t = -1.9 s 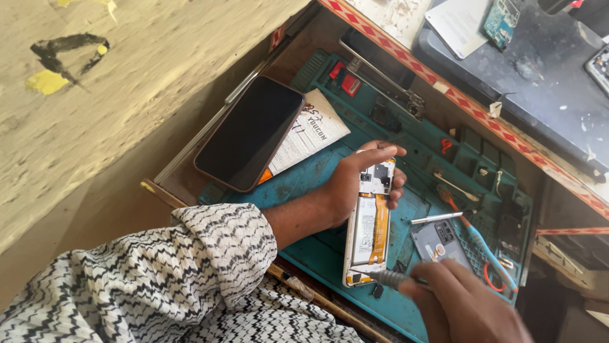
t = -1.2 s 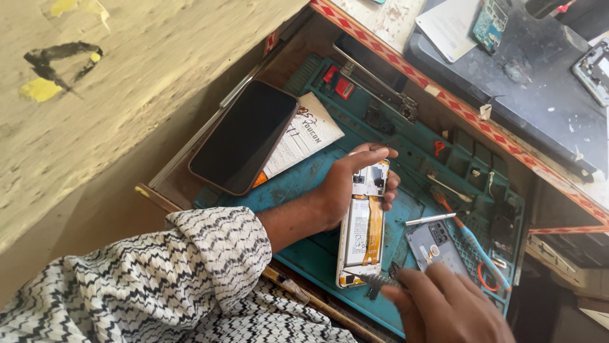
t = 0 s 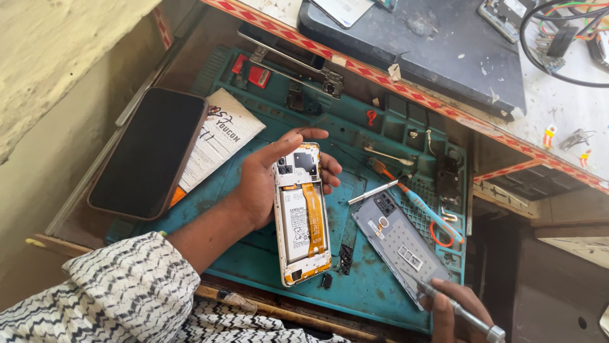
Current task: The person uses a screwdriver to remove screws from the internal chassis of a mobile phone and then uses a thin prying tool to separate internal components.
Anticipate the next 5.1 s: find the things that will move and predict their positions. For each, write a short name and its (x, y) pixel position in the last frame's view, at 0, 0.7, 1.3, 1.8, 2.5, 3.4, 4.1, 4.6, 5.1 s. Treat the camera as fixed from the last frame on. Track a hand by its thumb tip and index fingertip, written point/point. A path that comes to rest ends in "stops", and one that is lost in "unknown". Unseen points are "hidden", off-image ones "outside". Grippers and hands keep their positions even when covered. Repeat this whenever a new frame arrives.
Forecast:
silver precision screwdriver: (455, 307) (459, 287) (404, 180) (415, 180) (408, 181) (404, 181) stops
left hand: (295, 134)/(325, 135) (296, 135)/(336, 135) (284, 134)/(352, 132) (266, 121)/(353, 147) (275, 125)/(352, 148) (285, 128)/(351, 149) (294, 130)/(355, 148) stops
right hand: (442, 294)/(438, 282) (460, 281)/(448, 269) (396, 169)/(386, 166) (421, 173)/(405, 170) (412, 172)/(398, 171) (405, 172)/(395, 171) (402, 166)/(396, 165) (393, 169)/(393, 165) (391, 169)/(392, 164)

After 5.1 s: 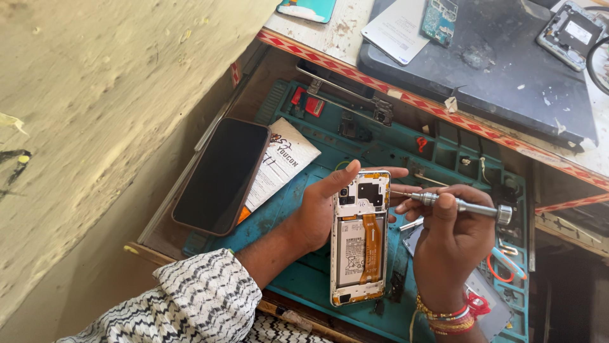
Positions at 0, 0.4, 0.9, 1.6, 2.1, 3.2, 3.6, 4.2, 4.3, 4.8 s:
silver precision screwdriver: (457, 204) (440, 179) (414, 184) (411, 184) (409, 182) (547, 289) outside (534, 340) (519, 338) (420, 305)
left hand: (352, 158)/(403, 174) (352, 159)/(393, 173) (348, 159)/(385, 176) (325, 145)/(383, 173) (326, 147)/(380, 174) (340, 152)/(385, 174) (343, 150)/(388, 172) (344, 149)/(388, 170) (349, 150)/(392, 169) (353, 155)/(393, 172)
right hand: (444, 194)/(444, 189) (409, 184)/(450, 153) (422, 186)/(426, 178) (419, 181)/(435, 182) (412, 177)/(432, 180) (569, 287)/(527, 271) (514, 337)/(513, 330) outside/(528, 318) (501, 332)/(491, 311) (405, 301)/(403, 292)

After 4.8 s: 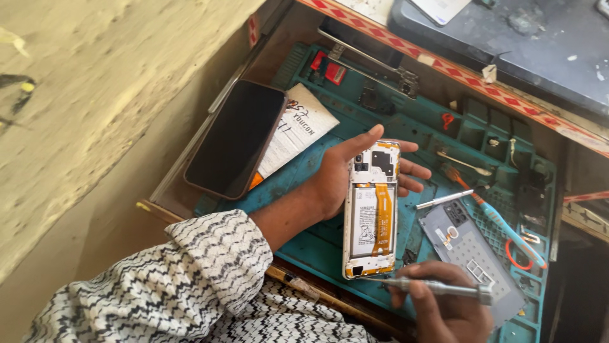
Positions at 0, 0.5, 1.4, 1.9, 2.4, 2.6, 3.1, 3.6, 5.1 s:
opened white phone with exposed battery: (371, 210) (367, 210) (371, 210) (371, 212) (372, 214) (371, 227) (382, 217) (372, 216) (386, 205)
silver precision screwdriver: (433, 287) (416, 285) (418, 288) (416, 288) (405, 325) (404, 301) (397, 276) (394, 280) (425, 312)
left hand: (375, 126)/(417, 147) (373, 129)/(412, 149) (377, 130)/(414, 149) (377, 132)/(415, 150) (376, 135)/(410, 147) (376, 146)/(405, 147) (385, 133)/(407, 131) (371, 133)/(396, 129) (386, 127)/(412, 132)
right hand: (417, 281)/(416, 272) (399, 281)/(394, 272) (398, 283)/(399, 274) (398, 283)/(398, 274) (370, 309)/(384, 296) (373, 297)/(424, 264) (410, 275)/(422, 273) (393, 294)/(415, 278) (389, 305)/(393, 285)

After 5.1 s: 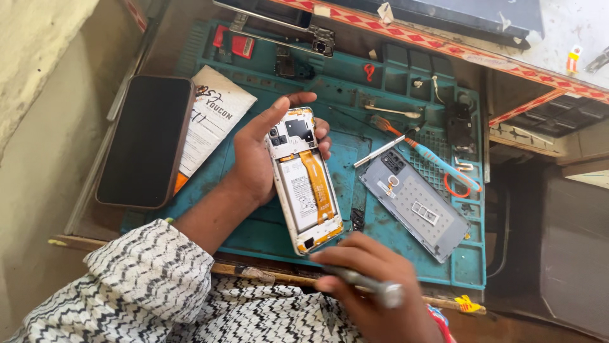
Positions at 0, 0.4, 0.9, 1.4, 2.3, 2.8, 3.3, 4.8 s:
silver precision screwdriver: (357, 278) (502, 255) (488, 255) (413, 247) (387, 142) (391, 112) (395, 119) (373, 135)
left hand: (280, 98)/(314, 97) (281, 99)/(313, 96) (283, 96)/(315, 94) (289, 102)/(317, 98) (261, 94)/(339, 96) (254, 92)/(334, 95) (254, 95)/(335, 97) (246, 89)/(332, 99)
right hand: (321, 282)/(324, 260) (474, 238)/(477, 239) (463, 241)/(467, 238) (414, 247)/(394, 236) (388, 134)/(377, 134) (391, 97)/(384, 99) (395, 96)/(386, 110) (369, 124)/(364, 124)

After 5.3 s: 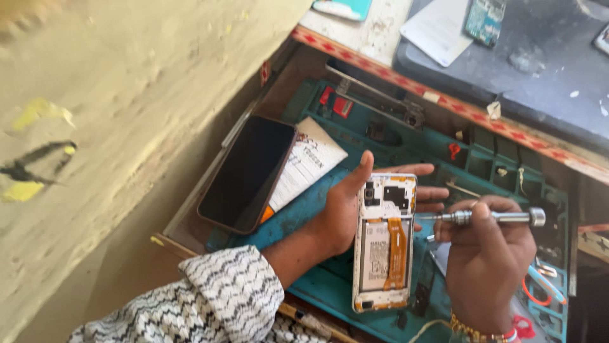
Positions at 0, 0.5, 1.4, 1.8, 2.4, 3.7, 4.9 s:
silver precision screwdriver: (483, 217) (446, 182) (437, 179) (436, 178) (433, 183) (404, 172) (401, 165)
left hand: (362, 148)/(433, 165) (362, 144)/(428, 170) (350, 142)/(423, 167) (352, 142)/(421, 168) (353, 145)/(418, 168) (363, 158)/(418, 179) (356, 153)/(409, 163)
right hand: (485, 207)/(477, 209) (444, 175)/(430, 172) (426, 172)/(421, 170) (428, 170)/(419, 169) (411, 176)/(419, 170) (425, 167)/(439, 161) (405, 176)/(432, 177)

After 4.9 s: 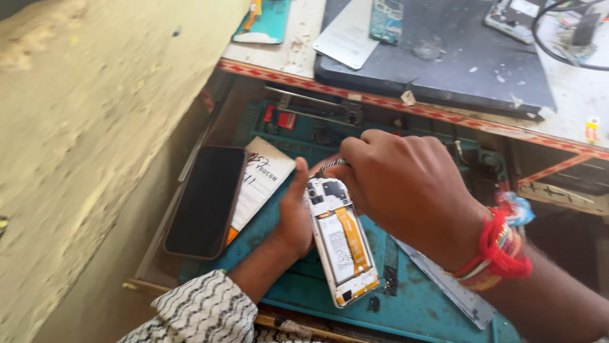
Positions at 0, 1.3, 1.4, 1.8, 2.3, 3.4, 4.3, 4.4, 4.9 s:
opened white phone with exposed battery: (342, 242) (329, 240) (333, 235) (334, 243) (340, 245) (313, 240) stops
silver precision screwdriver: (333, 164) (451, 169) (451, 169) (451, 169) (451, 169) hidden hidden hidden hidden
grey phone back cover: (452, 289) (452, 289) (452, 289) (452, 289) (448, 270) (367, 210) (362, 230) (360, 230) (354, 230)
small white SIM tray: hidden (446, 280) (447, 280) (474, 261) hidden hidden hidden hidden hidden
thin silver prying knife: (399, 208) (399, 208) (399, 208) (399, 208) (399, 208) (412, 212) (463, 175) (454, 170) (453, 178)
left hand: (296, 158)/(351, 158) (317, 178)/(316, 170) (324, 182)/(323, 161) (331, 194)/(318, 174) (343, 202)/(320, 179) (370, 151)/(366, 148) (370, 173)/(373, 169) (371, 175)/(372, 172) (366, 174)/(366, 169)
right hand: (339, 173)/(363, 169) (453, 289)/(462, 278) (458, 285)/(466, 275) (482, 265)/(491, 238) (450, 289)/(470, 253) (411, 219)/(407, 208) (471, 157)/(455, 166) (470, 162)/(446, 162) (463, 167)/(442, 165)

